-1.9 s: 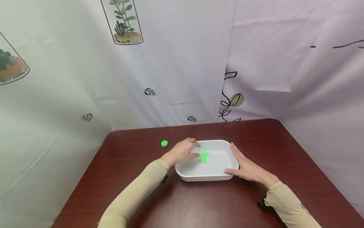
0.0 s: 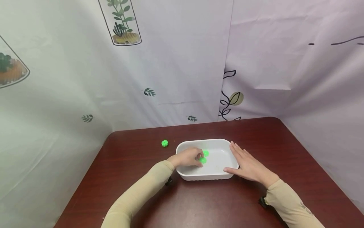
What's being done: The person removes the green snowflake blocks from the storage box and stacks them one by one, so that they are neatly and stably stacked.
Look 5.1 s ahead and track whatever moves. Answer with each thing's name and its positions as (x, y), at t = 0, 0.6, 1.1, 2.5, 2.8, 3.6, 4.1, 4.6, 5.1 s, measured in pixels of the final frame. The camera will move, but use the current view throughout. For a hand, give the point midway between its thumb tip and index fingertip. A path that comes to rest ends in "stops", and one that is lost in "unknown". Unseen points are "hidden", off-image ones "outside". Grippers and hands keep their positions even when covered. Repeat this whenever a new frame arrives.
green snowflake block: (203, 160) (203, 160) (204, 160) (205, 164) (204, 164) (192, 147) (175, 136) (162, 133) (163, 139)
left hand: (201, 164) (201, 163) (201, 163) (202, 167) (202, 167) (191, 149) (173, 138) (160, 135) (160, 141)

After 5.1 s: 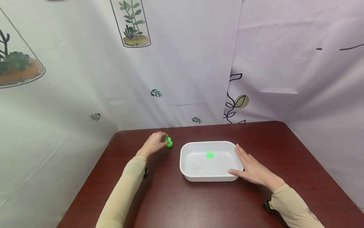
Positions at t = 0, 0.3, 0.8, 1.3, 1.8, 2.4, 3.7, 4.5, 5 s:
left hand: (165, 141) (167, 142) (167, 143) (167, 144) (167, 144) (170, 139) (210, 152) (209, 161) (209, 162)

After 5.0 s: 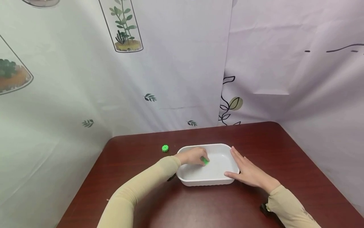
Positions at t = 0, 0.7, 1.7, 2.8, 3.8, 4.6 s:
green snowflake block: (205, 161) (206, 162) (194, 147) (165, 141) (165, 147) (165, 147)
left hand: (205, 165) (205, 167) (192, 145) (161, 138) (161, 143) (161, 144)

